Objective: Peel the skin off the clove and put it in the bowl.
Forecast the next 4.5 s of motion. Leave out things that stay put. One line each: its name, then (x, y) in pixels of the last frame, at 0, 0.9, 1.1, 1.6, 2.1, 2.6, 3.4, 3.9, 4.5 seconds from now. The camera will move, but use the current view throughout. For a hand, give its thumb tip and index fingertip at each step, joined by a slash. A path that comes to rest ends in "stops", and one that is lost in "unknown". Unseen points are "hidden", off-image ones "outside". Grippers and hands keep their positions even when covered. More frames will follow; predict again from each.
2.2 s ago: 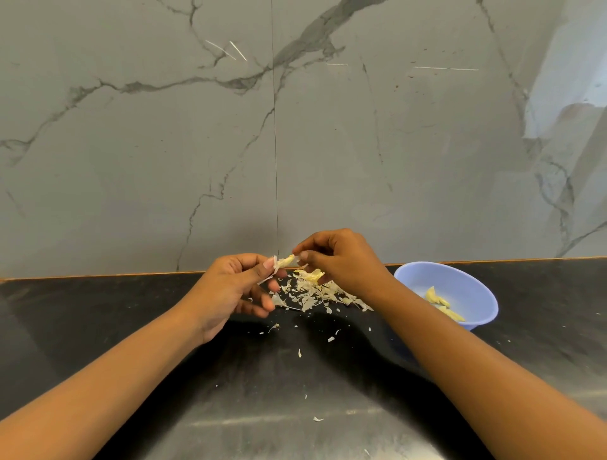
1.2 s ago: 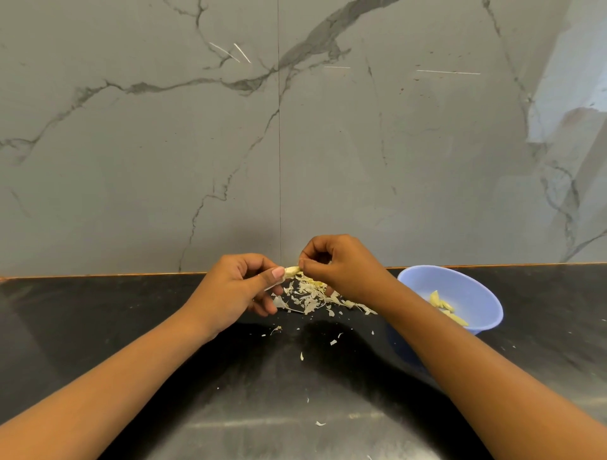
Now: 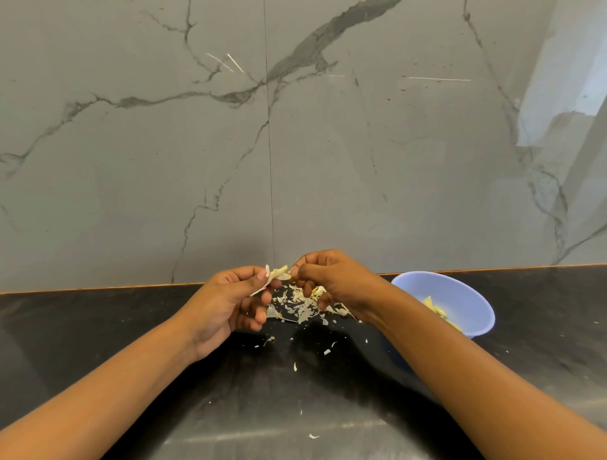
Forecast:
garlic clove: (278, 272) (278, 266) (276, 268) (263, 261) (265, 268) (273, 273) (277, 275) (279, 273) (269, 271)
left hand: (272, 272)/(283, 286) (268, 257)/(282, 274) (277, 251)/(280, 270) (260, 258)/(274, 268) (261, 268)/(267, 269) (272, 277)/(274, 270) (274, 278)/(277, 272) (282, 276)/(284, 262) (263, 269)/(267, 260)
right hand: (290, 273)/(288, 283) (293, 269)/(290, 279) (292, 271)/(290, 282) (292, 272)/(289, 284) (307, 267)/(314, 275) (301, 261)/(294, 261) (283, 264)/(280, 271) (280, 262)/(284, 271) (287, 255)/(284, 262)

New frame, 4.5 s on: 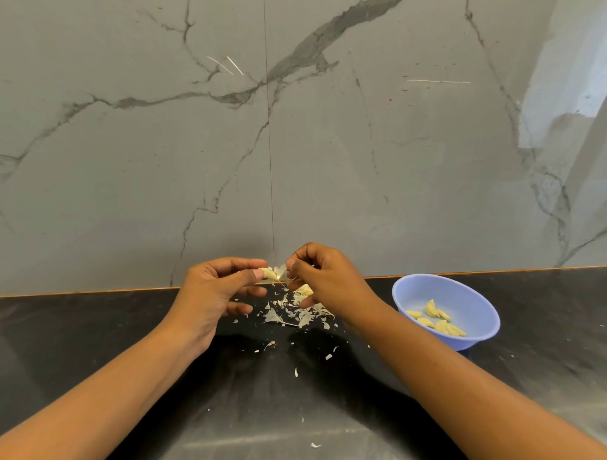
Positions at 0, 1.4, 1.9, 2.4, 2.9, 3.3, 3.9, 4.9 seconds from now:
garlic clove: (269, 274) (272, 270) (271, 273) (274, 277) (278, 287) (275, 274) (276, 268) (408, 258)
left hand: (263, 272)/(267, 263) (267, 274)/(266, 258) (263, 272)/(264, 263) (264, 277)/(267, 268) (272, 281)/(273, 275) (266, 276)/(266, 265) (264, 272)/(267, 264) (343, 254)/(354, 248)
right hand: (287, 257)/(285, 264) (299, 265)/(298, 279) (306, 272)/(310, 266) (294, 271)/(308, 269) (273, 278)/(277, 279) (315, 275)/(300, 268) (298, 274)/(282, 259) (421, 257)/(417, 253)

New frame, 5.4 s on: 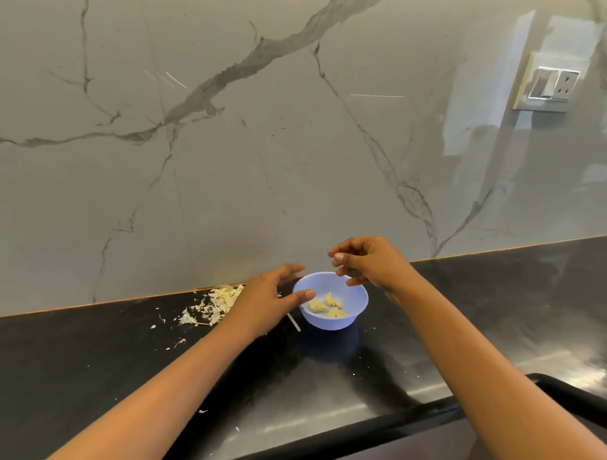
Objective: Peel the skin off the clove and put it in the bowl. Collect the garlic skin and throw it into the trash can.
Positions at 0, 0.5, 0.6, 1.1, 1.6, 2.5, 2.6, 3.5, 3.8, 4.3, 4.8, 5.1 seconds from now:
pile of garlic skins: (216, 304) (216, 304) (226, 305) (192, 324) (185, 341) (180, 355) (175, 360) (159, 393) (157, 392) stops
dry garlic stem: (294, 322) (264, 328) (257, 329) (208, 338) (162, 385) (162, 385) (162, 385) (190, 419) (201, 413) (201, 413) outside outside
left hand: (312, 291)/(305, 265) (159, 299)/(166, 294) (141, 301)/(148, 297) (128, 293)/(138, 294) (85, 289)/(100, 298) (136, 369)/(160, 320) (129, 359)/(158, 312) (40, 319)/(84, 324) outside/(28, 344) outside outside outside
right hand: (337, 255)/(331, 256) (259, 293)/(269, 278) (255, 284)/(271, 279) (208, 269)/(195, 289) (187, 279)/(164, 310) (256, 304)/(275, 304) (217, 323)/(242, 315) (132, 331)/(117, 355) (119, 331)/(110, 358) (202, 325)/(191, 354) (185, 400)/(194, 400) (149, 418)/(150, 412)

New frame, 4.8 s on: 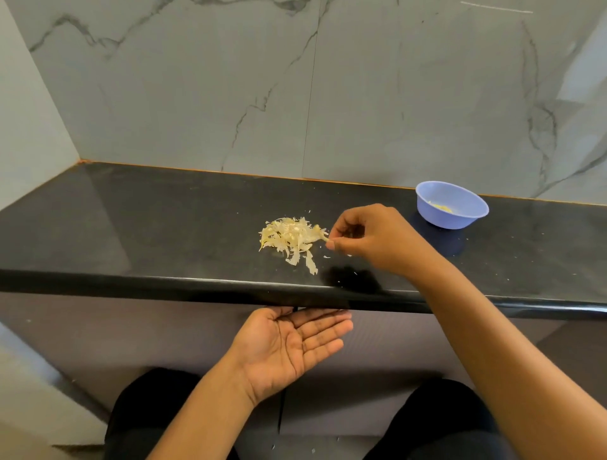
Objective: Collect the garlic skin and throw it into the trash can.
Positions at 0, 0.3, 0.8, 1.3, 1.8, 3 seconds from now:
pile of garlic skins: (291, 238) (291, 238) (282, 244) (284, 262) (281, 296) (259, 316)
dry garlic stem: (302, 295) (286, 318) (272, 348) (262, 324) (253, 321) (225, 316)
left hand: (299, 303)/(341, 316) (295, 304)/(339, 318) (294, 313)/(330, 313) (285, 291)/(324, 293) (277, 286)/(321, 284) (258, 289)/(300, 286)
right hand: (323, 242)/(330, 243) (303, 244)/(301, 242) (287, 254)/(286, 233) (286, 274)/(275, 255) (280, 294)/(253, 283) (281, 251)/(245, 257)

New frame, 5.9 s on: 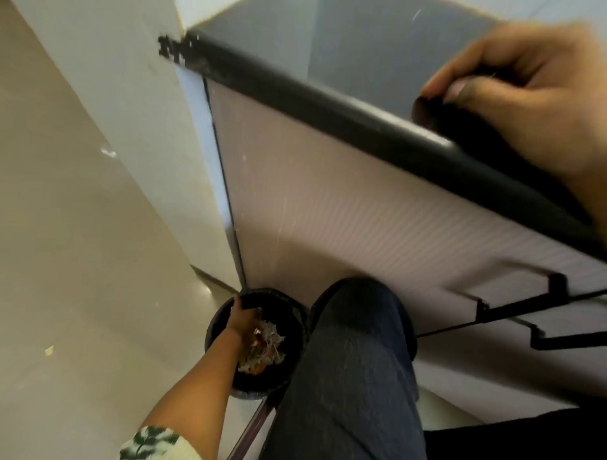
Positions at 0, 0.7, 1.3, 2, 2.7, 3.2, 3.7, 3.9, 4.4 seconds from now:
pile of garlic skins: (265, 346) (381, 252) (493, 162) (437, 235) (421, 242) (429, 247) (430, 250) (435, 252) (425, 248)

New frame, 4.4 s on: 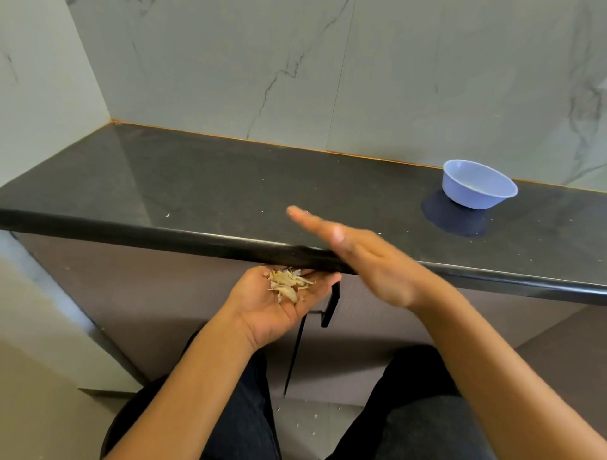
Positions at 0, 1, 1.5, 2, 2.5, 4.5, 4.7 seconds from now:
pile of garlic skins: (287, 284) (275, 282) (277, 283) (277, 283) (271, 285) (165, 422) (165, 422)
left hand: (291, 263)/(325, 265) (279, 259)/(308, 253) (279, 262)/(311, 260) (278, 261)/(312, 260) (272, 265)/(303, 261) (147, 408)/(166, 410) (133, 417)/(149, 415)
right hand: (319, 228)/(294, 214) (271, 252)/(268, 213) (303, 240)/(301, 205) (305, 216)/(295, 203) (298, 227)/(258, 232) (170, 412)/(176, 410) (170, 392)/(172, 393)

